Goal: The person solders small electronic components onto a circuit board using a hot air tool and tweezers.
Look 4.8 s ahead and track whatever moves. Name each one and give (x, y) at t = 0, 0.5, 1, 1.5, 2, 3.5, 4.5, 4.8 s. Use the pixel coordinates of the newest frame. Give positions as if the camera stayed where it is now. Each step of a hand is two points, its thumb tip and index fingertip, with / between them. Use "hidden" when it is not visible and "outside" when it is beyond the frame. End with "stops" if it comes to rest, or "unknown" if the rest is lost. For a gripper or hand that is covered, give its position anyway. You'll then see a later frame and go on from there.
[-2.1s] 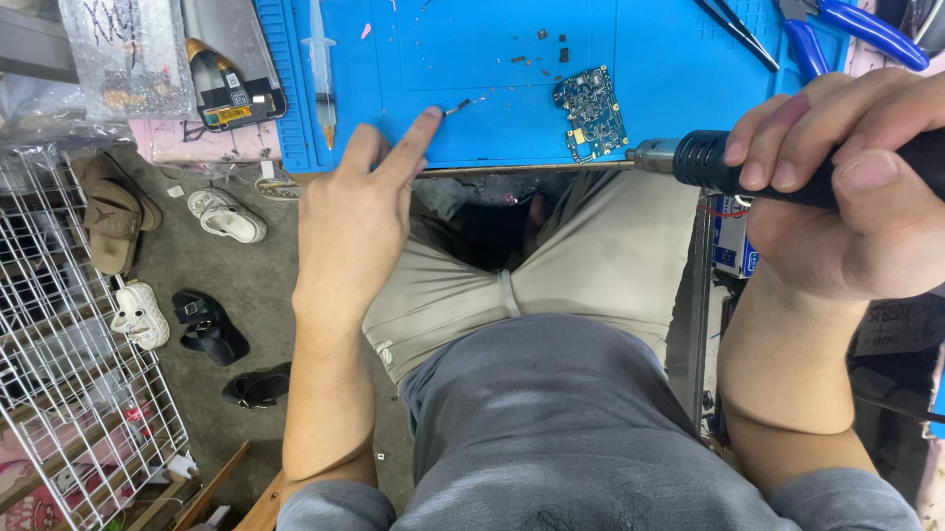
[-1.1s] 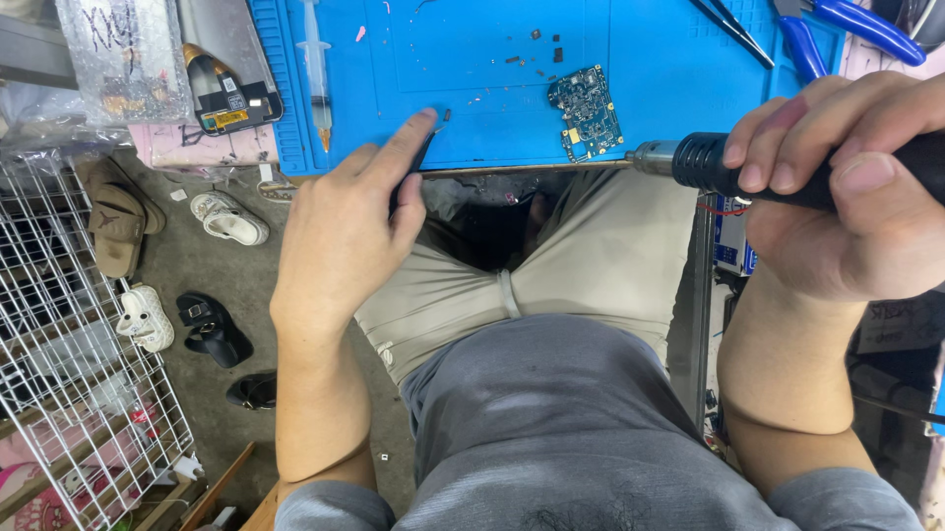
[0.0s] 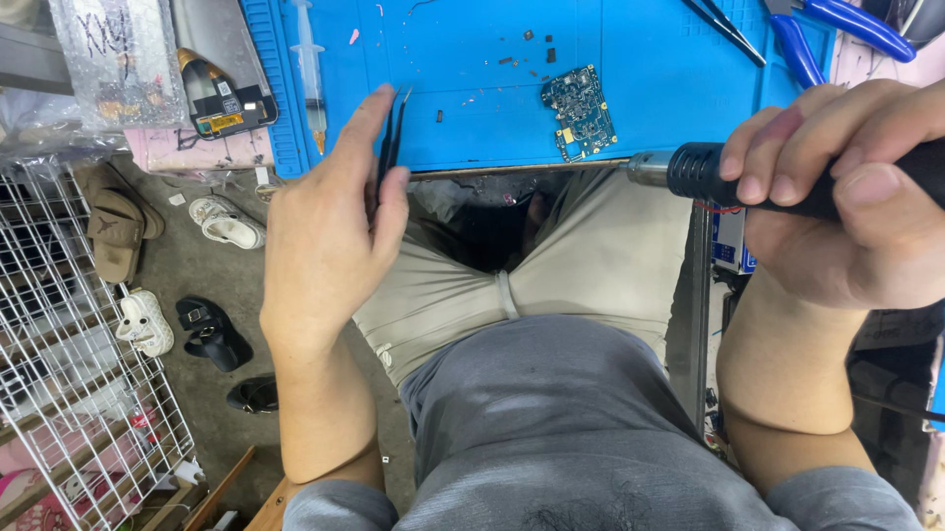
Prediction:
black hot air gun: (783, 177) (771, 183) (785, 165) (783, 168) (761, 139) stops
black fine-tip tweezers: (391, 145) (501, 168) (512, 166) (513, 155) (514, 159) (518, 165) stops
left hand: (399, 176)/(380, 92) (499, 186)/(490, 165) (503, 180)/(495, 164) (506, 170)/(498, 153) (506, 177)/(493, 154) (512, 178)/(501, 162) stops
right hand: (861, 178)/(846, 178) (826, 190)/(816, 182) (863, 168)/(848, 169) (857, 168)/(837, 171) (797, 118)/(797, 117) (767, 113)/(783, 113) stops

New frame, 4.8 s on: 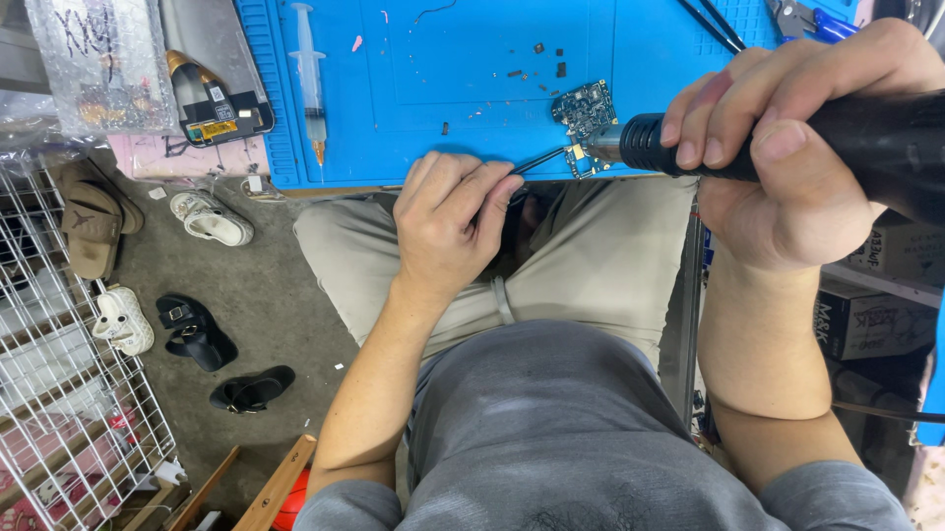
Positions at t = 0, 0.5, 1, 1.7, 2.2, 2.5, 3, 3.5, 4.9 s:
black fine-tip tweezers: (521, 167) (521, 166) (521, 165) (520, 164) (521, 164) (514, 162) (513, 113) (532, 90) (537, 91)
left hand: (517, 179)/(507, 167) (511, 175)/(501, 163) (512, 172)/(504, 161) (512, 172)/(504, 161) (515, 174)/(505, 162) (510, 171)/(499, 159) (490, 118)/(498, 95) (497, 89)/(514, 74) (508, 88)/(520, 75)

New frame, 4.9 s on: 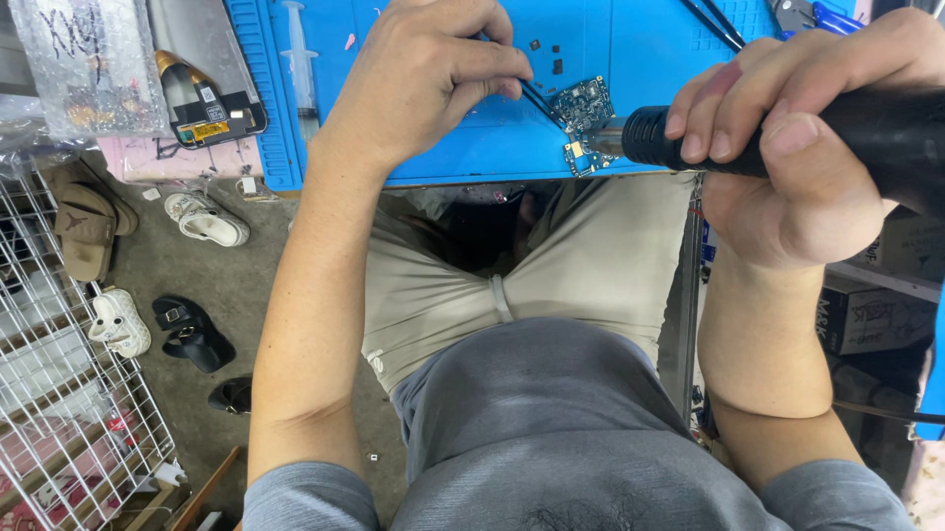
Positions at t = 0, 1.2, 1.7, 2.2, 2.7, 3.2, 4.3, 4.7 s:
black fine-tip tweezers: (532, 93) (530, 95) (529, 93) (528, 94) (527, 93) (526, 92) (516, 162) (515, 162)
left hand: (502, 90)/(514, 77) (503, 92)/(513, 81) (503, 90)/(513, 79) (502, 90)/(513, 79) (502, 88)/(512, 78) (502, 88)/(510, 80) (511, 180)/(499, 156) (508, 181)/(500, 157)
right hand: (785, 118)/(792, 116) (788, 120)/(791, 118) (778, 113)/(786, 114) (757, 122)/(772, 122) (754, 126)/(773, 119) (757, 124)/(772, 124) (770, 126)/(783, 129) (765, 129)/(776, 129)

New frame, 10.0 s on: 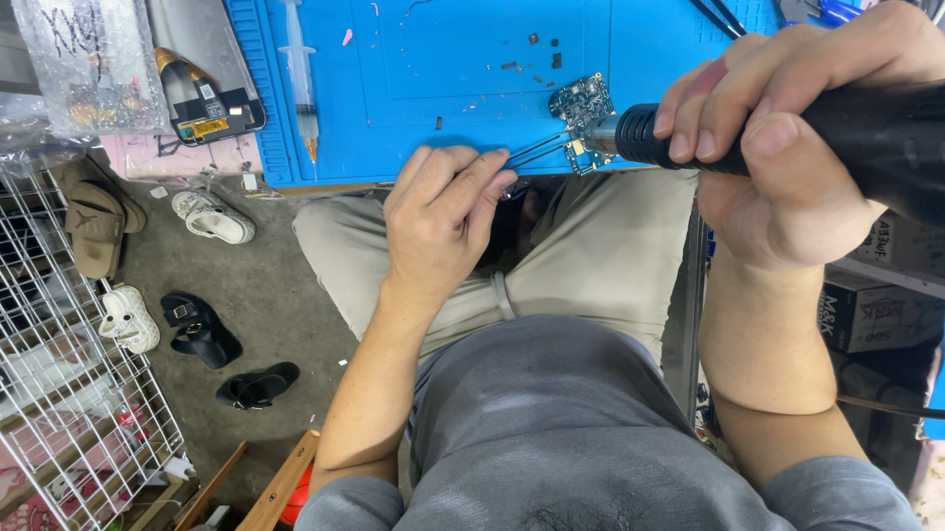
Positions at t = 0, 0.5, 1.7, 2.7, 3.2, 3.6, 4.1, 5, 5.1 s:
right hand: (764, 114)/(776, 111) (777, 121)/(784, 124) (773, 121)/(784, 124) (776, 124)/(777, 134) (775, 121)/(778, 134) (759, 112)/(764, 123) (760, 112)/(759, 130) (756, 103)/(761, 118) (757, 105)/(766, 106)

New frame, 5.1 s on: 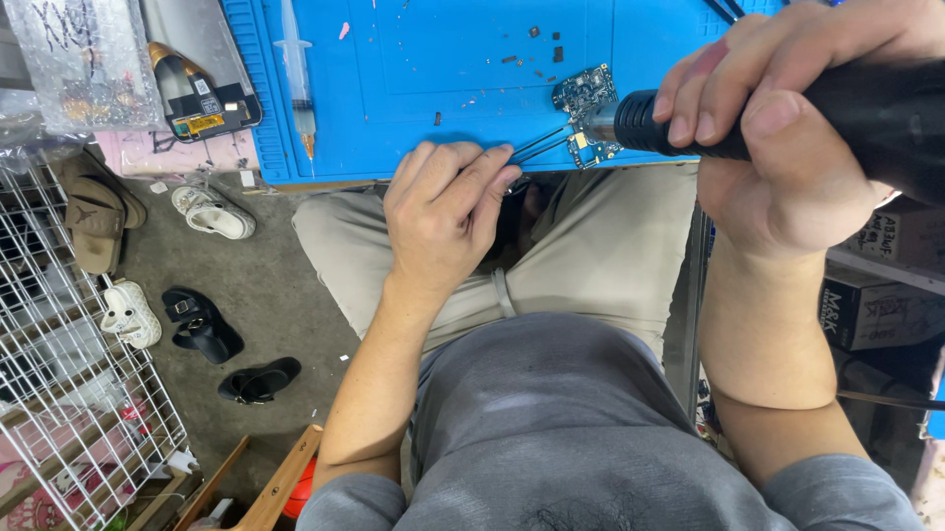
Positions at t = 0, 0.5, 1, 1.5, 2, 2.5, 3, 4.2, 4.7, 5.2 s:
black hot air gun: (752, 117) (752, 119) (757, 121) (755, 119) (756, 121) (758, 121) (755, 122) (752, 125) (759, 129) (762, 136)
right hand: (769, 98)/(778, 99) (767, 100)/(773, 105) (775, 109)/(773, 122) (772, 104)/(773, 116) (777, 105)/(775, 125) (779, 111)/(776, 130) (770, 110)/(775, 125) (763, 110)/(769, 115) (775, 119)/(772, 138) (786, 133)/(782, 153)

